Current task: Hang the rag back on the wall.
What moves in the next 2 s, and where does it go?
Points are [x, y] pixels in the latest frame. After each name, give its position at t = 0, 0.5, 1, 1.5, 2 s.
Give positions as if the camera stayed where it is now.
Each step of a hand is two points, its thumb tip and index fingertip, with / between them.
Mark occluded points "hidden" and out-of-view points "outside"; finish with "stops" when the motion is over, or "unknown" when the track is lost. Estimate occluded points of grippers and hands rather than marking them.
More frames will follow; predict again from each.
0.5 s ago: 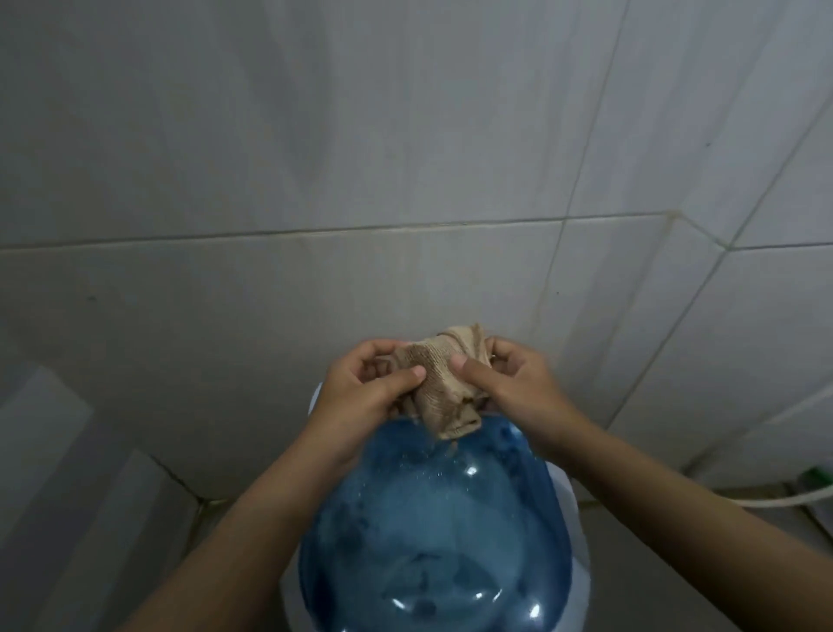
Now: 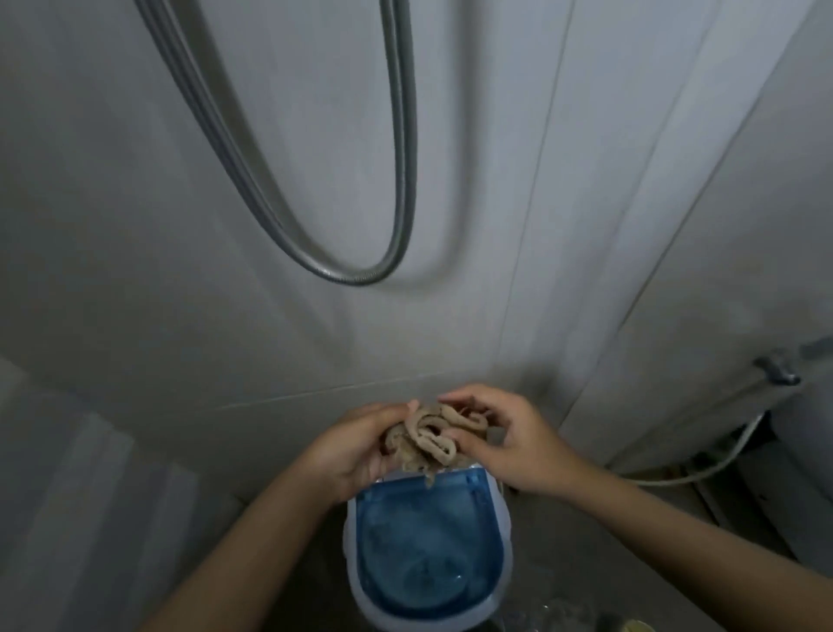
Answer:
beige rag: [428, 439] outside hidden outside outside
left hand: [418, 408]/[429, 415] outside/[332, 10] unknown
right hand: [442, 428]/[438, 407] outside unknown

